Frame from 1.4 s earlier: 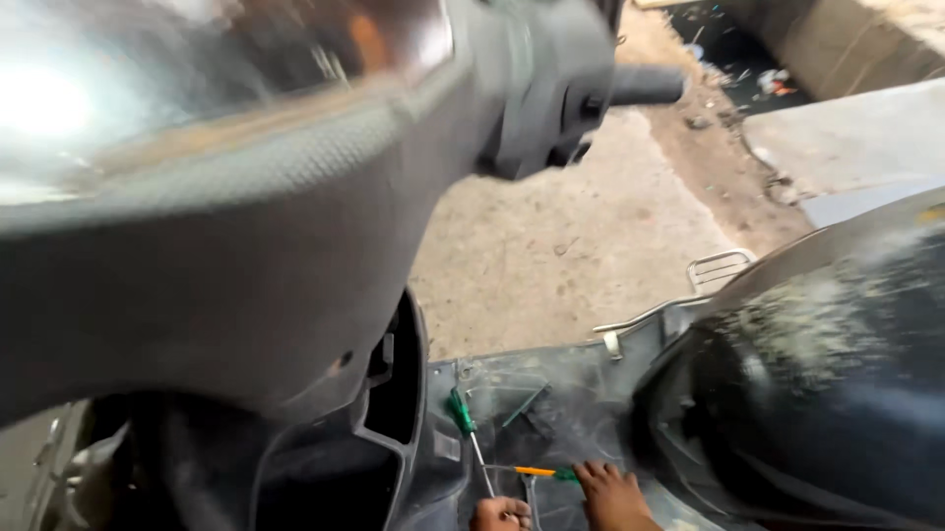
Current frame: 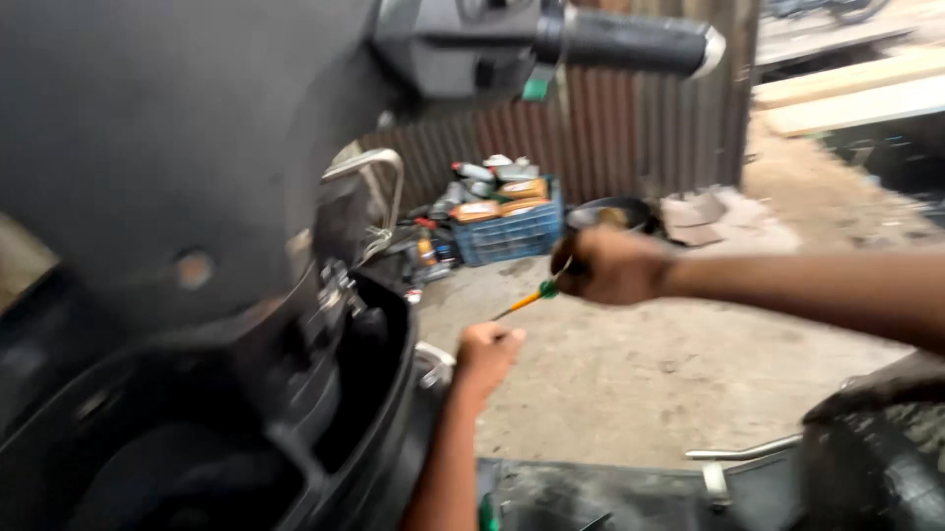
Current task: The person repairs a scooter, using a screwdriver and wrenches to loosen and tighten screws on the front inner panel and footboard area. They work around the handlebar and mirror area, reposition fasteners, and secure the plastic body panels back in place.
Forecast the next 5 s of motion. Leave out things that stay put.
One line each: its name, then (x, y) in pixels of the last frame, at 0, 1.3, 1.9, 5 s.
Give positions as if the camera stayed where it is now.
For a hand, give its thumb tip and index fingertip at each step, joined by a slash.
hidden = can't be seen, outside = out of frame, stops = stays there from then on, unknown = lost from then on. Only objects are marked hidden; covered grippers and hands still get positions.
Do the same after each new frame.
green-handled screwdriver with orange shaft: (540, 294) (553, 371) (558, 360) (424, 353)
left hand: (525, 336)/(520, 347) outside/(443, 523) outside outside
right hand: (562, 285)/(557, 274) (517, 357)/(536, 335) (512, 350)/(532, 325) (393, 247)/(397, 273)

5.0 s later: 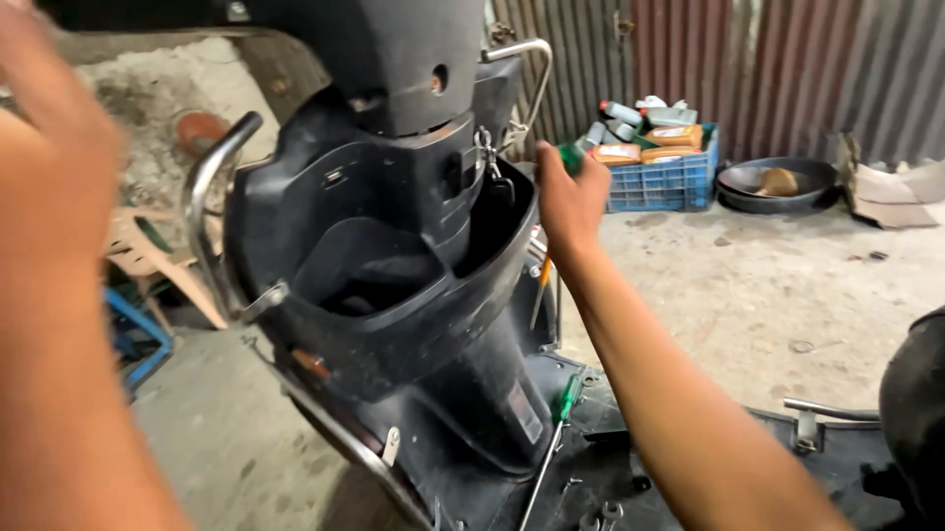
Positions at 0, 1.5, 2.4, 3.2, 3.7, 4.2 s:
green-handled screwdriver with orange shaft: (552, 248) (448, 413) (465, 441) (457, 435) (460, 442) (452, 431)
chrome guard rail with mounting tab: (349, 438) (290, 389) (295, 398) (297, 390) stops
left hand: (51, 145)/(65, 124) (397, 431)/(333, 391) (385, 429)/(369, 416) (389, 428)/(380, 423) stops
right hand: (542, 150)/(541, 175) (484, 364)/(482, 400) (464, 436)/(483, 457) (481, 468)/(487, 462) (472, 457)/(482, 441) (477, 445)/(485, 440)

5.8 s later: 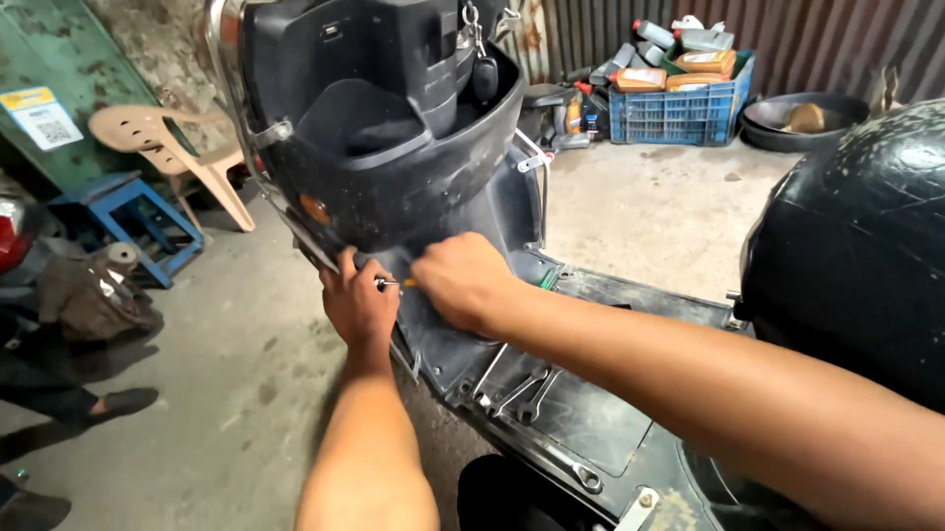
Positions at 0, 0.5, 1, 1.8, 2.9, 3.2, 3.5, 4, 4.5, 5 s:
green-handled screwdriver with orange shaft: (415, 283) (427, 286) (430, 285) (557, 338) (598, 392) stops
small silver screw: (381, 282) (384, 285) (389, 284) hidden hidden hidden (368, 299) (362, 302) (414, 283) hidden
chrome guard rail with mounting tab: (316, 251) (324, 254) (331, 252) (326, 267) (298, 243) (315, 273) (316, 268) (317, 269) (323, 276) (317, 281)
left hand: (386, 280)/(381, 275) (395, 287)/(386, 280) (393, 291)/(390, 276) (384, 291)/(378, 292) (372, 249)/(356, 261) (340, 283)/(330, 301) (345, 283)/(327, 302) (346, 281)/(329, 300) (339, 281)/(330, 301) (327, 284)/(324, 291)
right hand: (439, 291)/(441, 286) (430, 299)/(438, 289) (446, 290)/(451, 279) (579, 348)/(587, 349) (544, 362)/(559, 352) (361, 290)/(385, 297) (383, 312)/(389, 311) (371, 303)/(386, 302) (427, 280)/(426, 289) (523, 314)/(521, 321)

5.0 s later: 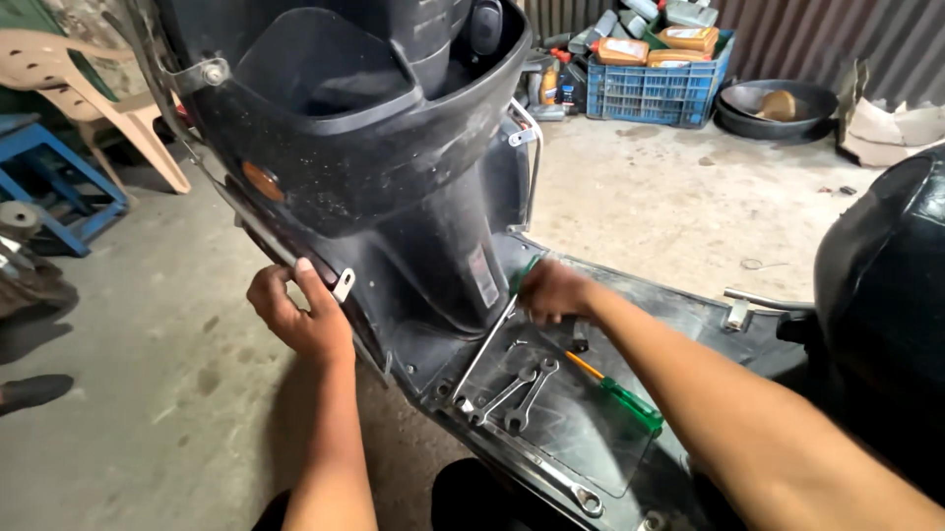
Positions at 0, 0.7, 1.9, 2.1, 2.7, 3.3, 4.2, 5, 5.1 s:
green-handled screwdriver with orange shaft: (604, 381) (604, 381) (604, 381) (604, 381) (604, 381) (604, 381) (569, 352) (539, 323) (535, 327)
left hand: (303, 265)/(298, 272) (310, 264)/(309, 268) (302, 268)/(287, 266) (302, 270)/(289, 268) (297, 274)/(288, 268) (498, 343)/(494, 328) (519, 333)/(518, 340) (491, 311)/(493, 316) (486, 310)/(489, 316)
right hand: (522, 294)/(519, 301) (499, 332)/(493, 327) (353, 281)/(352, 277) (354, 282)/(357, 280) (518, 334)/(545, 332) (580, 346)/(577, 331) (526, 320)/(522, 332) (491, 313)/(494, 308) (487, 309)/(491, 307)

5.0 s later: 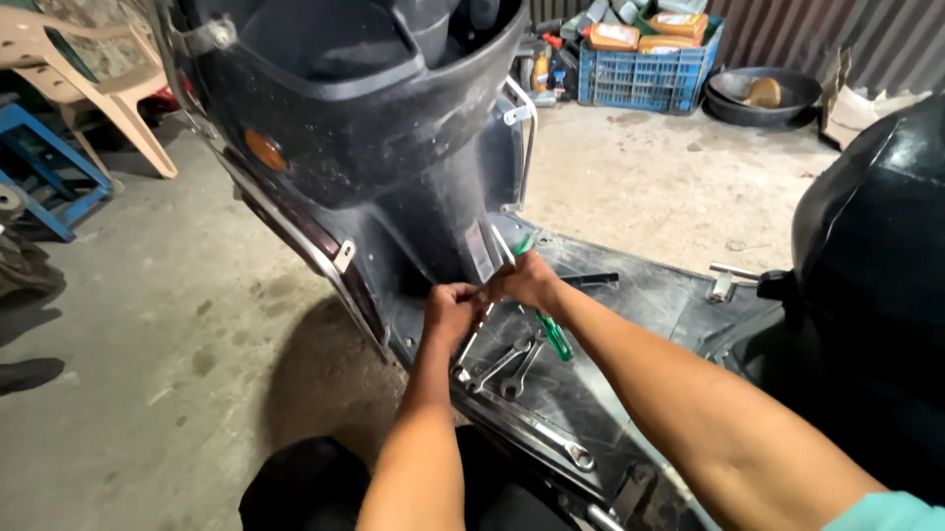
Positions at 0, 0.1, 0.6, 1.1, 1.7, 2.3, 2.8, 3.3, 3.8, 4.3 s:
green-handled screwdriver with orange shaft: (533, 299) (530, 302) (479, 293) (436, 280) (409, 273) (405, 265) (392, 249) (392, 264) (456, 301) (437, 282)
small silver screw with washer: hidden hidden (434, 282) (381, 262) (350, 258) (343, 256) (339, 255) (336, 254) stops
chrome guard rail with mounting tab: (292, 233) (292, 233) (292, 233) (289, 238) (285, 235) (287, 240) (289, 238) (284, 234) (267, 237) (270, 241)
left hand: (486, 291)/(487, 296) (481, 289)/(484, 296) (427, 294)/(432, 293) (323, 265)/(304, 274) (327, 263)/(306, 269) (331, 262)/(308, 267) (334, 261)/(310, 264) (332, 261)/(308, 266) (321, 264)/(274, 248) (320, 261)/(272, 248)
right hand: (486, 292)/(489, 287) (483, 288)/(486, 287) (440, 277)/(436, 279) (391, 263)/(386, 260) (359, 261)/(354, 256) (351, 254)/(349, 248) (348, 253)/(358, 247) (346, 256)/(352, 257) (446, 300)/(446, 301) (442, 293)/(430, 271)

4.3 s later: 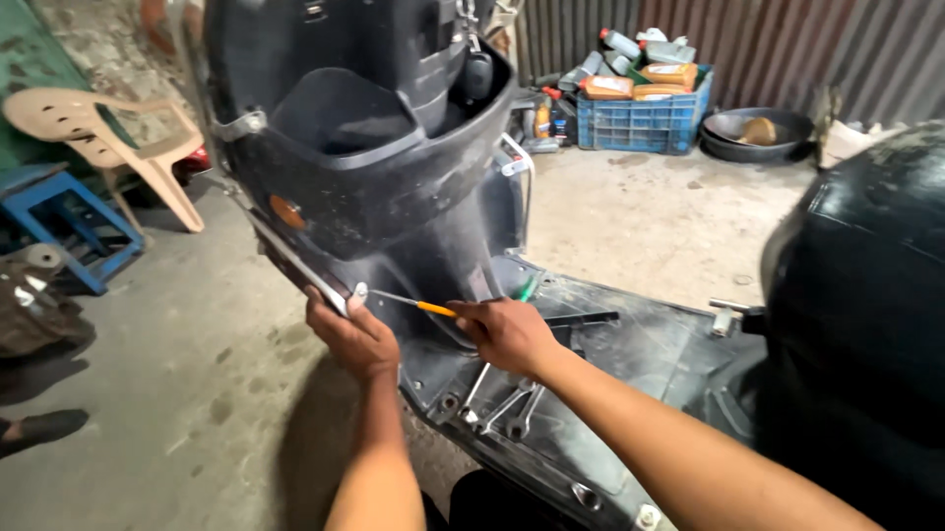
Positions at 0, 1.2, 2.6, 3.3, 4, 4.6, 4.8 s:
green-handled screwdriver with orange shaft: (458, 314) (449, 315) (422, 298) (438, 280) (430, 291) (436, 284) (428, 289)
right hand: (463, 324)/(451, 305) (455, 325)/(442, 306) (433, 302)/(435, 294) (448, 299)/(457, 270) (428, 303)/(439, 275) (452, 296)/(449, 270) (445, 305)/(452, 285)

